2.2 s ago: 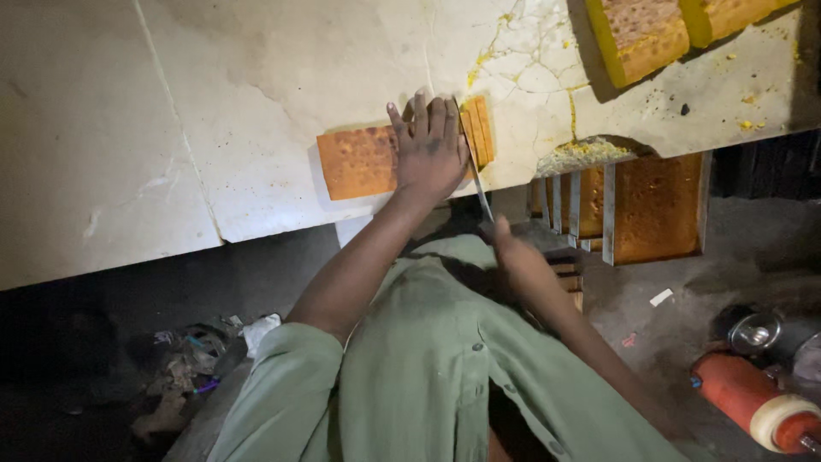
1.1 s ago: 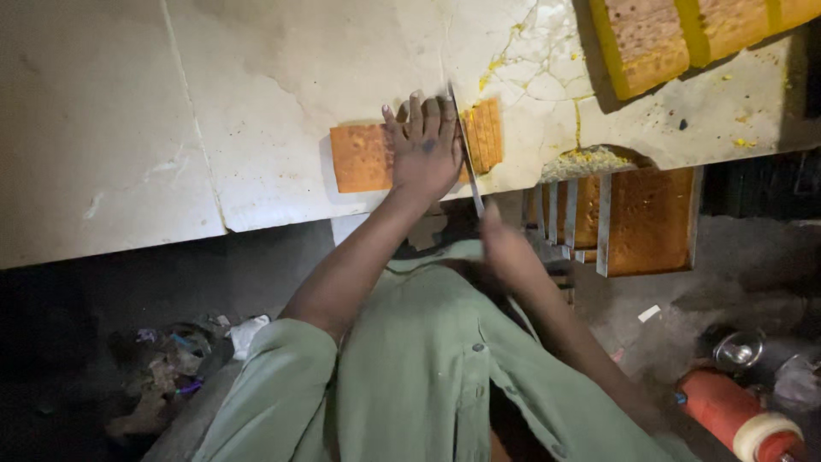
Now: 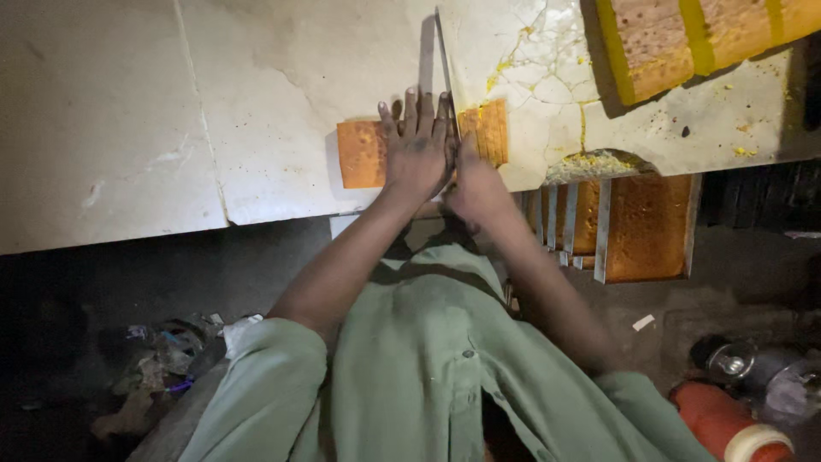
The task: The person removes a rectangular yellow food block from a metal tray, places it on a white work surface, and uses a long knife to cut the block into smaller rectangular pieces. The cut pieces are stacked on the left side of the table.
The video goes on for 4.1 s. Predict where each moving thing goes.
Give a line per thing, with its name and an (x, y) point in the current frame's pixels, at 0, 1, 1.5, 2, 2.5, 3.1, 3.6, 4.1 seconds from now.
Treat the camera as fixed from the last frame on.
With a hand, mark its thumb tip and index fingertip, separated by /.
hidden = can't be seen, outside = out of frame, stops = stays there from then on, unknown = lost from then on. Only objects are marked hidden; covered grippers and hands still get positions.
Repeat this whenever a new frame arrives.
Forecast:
long knife: (448, 80) (449, 129) (452, 166) (452, 187) (436, 139) (430, 133) (410, 78) (417, 101)
left hand: (450, 140)/(440, 95) (444, 144)/(433, 98) (438, 146)/(427, 99) (432, 145)/(422, 98) (428, 144)/(416, 97) (419, 142)/(408, 98) (415, 139)/(402, 93) (409, 134)/(395, 90)
right hand: (460, 201)/(477, 160) (461, 230)/(476, 197) (463, 246)/(478, 227) (441, 278)/(464, 227) (450, 245)/(462, 197) (445, 243)/(455, 196) (419, 201)/(434, 169) (422, 208)/(439, 169)

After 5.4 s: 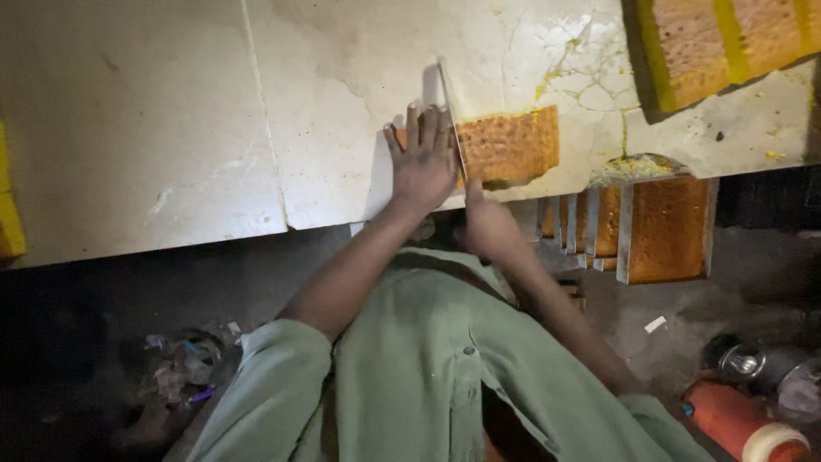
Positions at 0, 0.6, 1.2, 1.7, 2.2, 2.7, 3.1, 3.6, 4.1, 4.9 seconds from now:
long knife: (454, 126) (447, 127) (443, 126) (443, 163) (449, 196) (432, 157) (419, 100) (422, 138) (432, 195) (404, 109)
left hand: (450, 154)/(438, 110) (443, 155)/(432, 112) (438, 153)/(427, 111) (433, 156)/(422, 112) (428, 156)/(419, 113) (421, 153)/(412, 109) (416, 153)/(408, 108) (415, 155)/(403, 110) (411, 157)/(401, 113) (402, 160)/(394, 118)
right hand: (465, 226)/(476, 184) (460, 227)/(467, 194) (449, 225)/(464, 188) (453, 257)/(464, 214) (450, 279)/(466, 241) (444, 246)/(451, 216) (431, 208)/(441, 171) (435, 242)/(450, 201) (435, 281)/(446, 239) (409, 222)/(428, 191)

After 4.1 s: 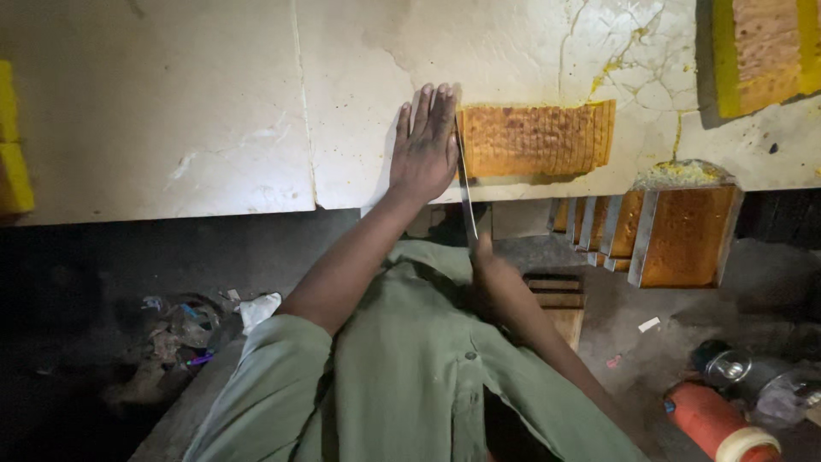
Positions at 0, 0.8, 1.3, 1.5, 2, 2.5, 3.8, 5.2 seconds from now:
long knife: (466, 182) (449, 88) (440, 112) (483, 65) (638, 128) (530, 40) outside (752, 45)
yellow cake block with brown crust: (526, 141) (526, 141) (526, 141) (526, 141) (526, 141) (457, 126) outside outside
yellow cake block with brown crust: (757, 54) (757, 54) (757, 54) (757, 54) (757, 54) (757, 54) (757, 54) (739, 43)
thin yellow cake end slice: hidden hidden hidden (426, 135) (333, 14) hidden hidden hidden
left hand: (451, 141)/(447, 92) (441, 143)/(437, 97) (429, 139)/(417, 95) (424, 137)/(410, 96) (399, 17)/outside (416, 190)/(393, 146) (240, 91)/(193, 60) outside
right hand: (461, 272)/(475, 230) (441, 210)/(463, 179) (437, 219)/(456, 191) (463, 202)/(490, 177) (596, 214)/(613, 200) (537, 140)/(548, 128) (651, 81)/(657, 79) (720, 137)/(749, 117)

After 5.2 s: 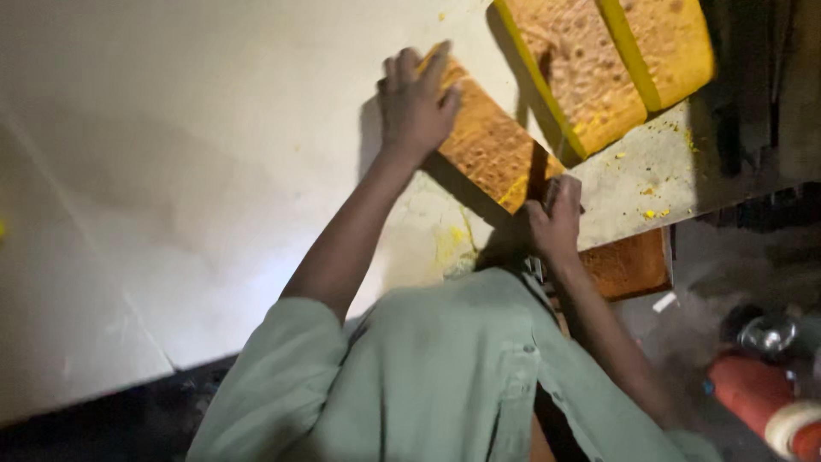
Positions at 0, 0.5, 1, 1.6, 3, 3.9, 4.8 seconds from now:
long knife: (529, 109) (416, 204) (397, 246) (402, 289) (377, 251) (402, 288) (371, 229)
yellow cake block with brown crust: (488, 132) (332, 259) (309, 288) stops
left hand: (451, 92)/(440, 42) (347, 281)/(297, 248) (382, 291)/(363, 231) (383, 264)/(362, 224) (374, 253)/(356, 219) (373, 259)/(356, 226) (365, 259)/(345, 225)
right hand: (529, 204)/(550, 179) (443, 281)/(443, 272) (428, 316)/(429, 299) (418, 367)/(429, 340) (412, 345)/(414, 305) (428, 383)/(431, 338) (404, 314)/(403, 283)

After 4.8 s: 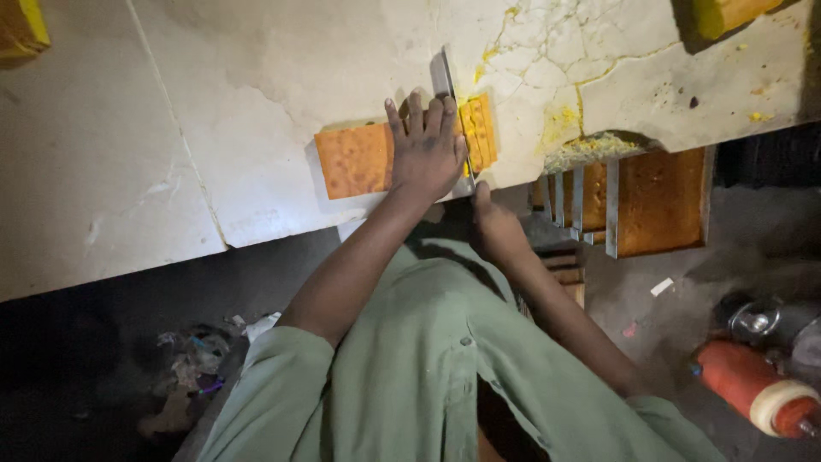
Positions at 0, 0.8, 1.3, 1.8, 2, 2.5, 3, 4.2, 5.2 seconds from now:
long knife: (458, 118) (454, 109) (469, 180) (452, 154) (449, 148) (459, 183) (427, 109) (411, 89) (412, 108)
left hand: (459, 139)/(444, 98) (450, 139)/(436, 91) (447, 140)/(432, 93) (440, 139)/(428, 91) (440, 140)/(426, 92) (433, 140)/(420, 94) (425, 137)/(411, 88) (414, 138)/(397, 90) (406, 140)/(388, 92)
right hand: (477, 220)/(484, 181) (475, 217)/(483, 175) (470, 274)/(487, 221) (449, 255)/(474, 201) (462, 251)/(476, 203) (456, 273)/(477, 226) (445, 230)/(459, 183) (436, 216)/(450, 179) (433, 219)/(442, 175)

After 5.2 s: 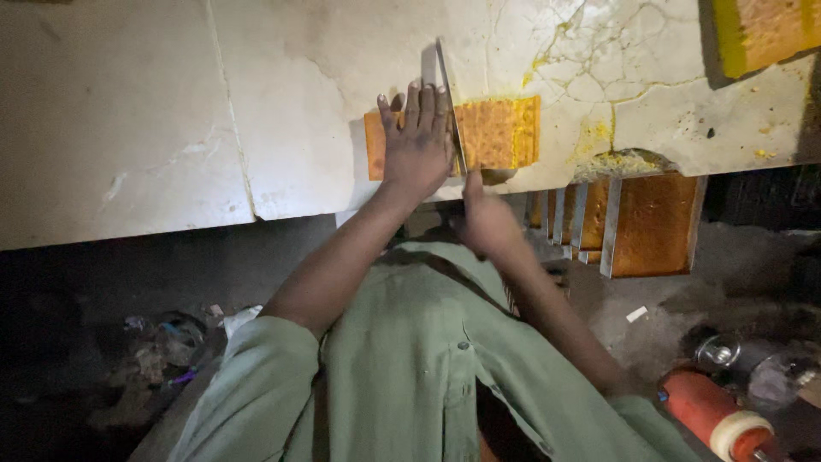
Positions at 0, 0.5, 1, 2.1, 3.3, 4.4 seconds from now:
long knife: (452, 108) (450, 150) (459, 183) (423, 70) (414, 74) (413, 124)
left hand: (447, 137)/(438, 87) (442, 143)/(431, 94) (437, 143)/(428, 97) (426, 137)/(415, 85) (416, 139)/(405, 88) (404, 139)/(392, 88)
right hand: (457, 218)/(472, 176) (450, 249)/(473, 205) (459, 260)/(472, 235) (428, 197)/(443, 154) (423, 198)/(434, 166) (421, 230)/(436, 187)

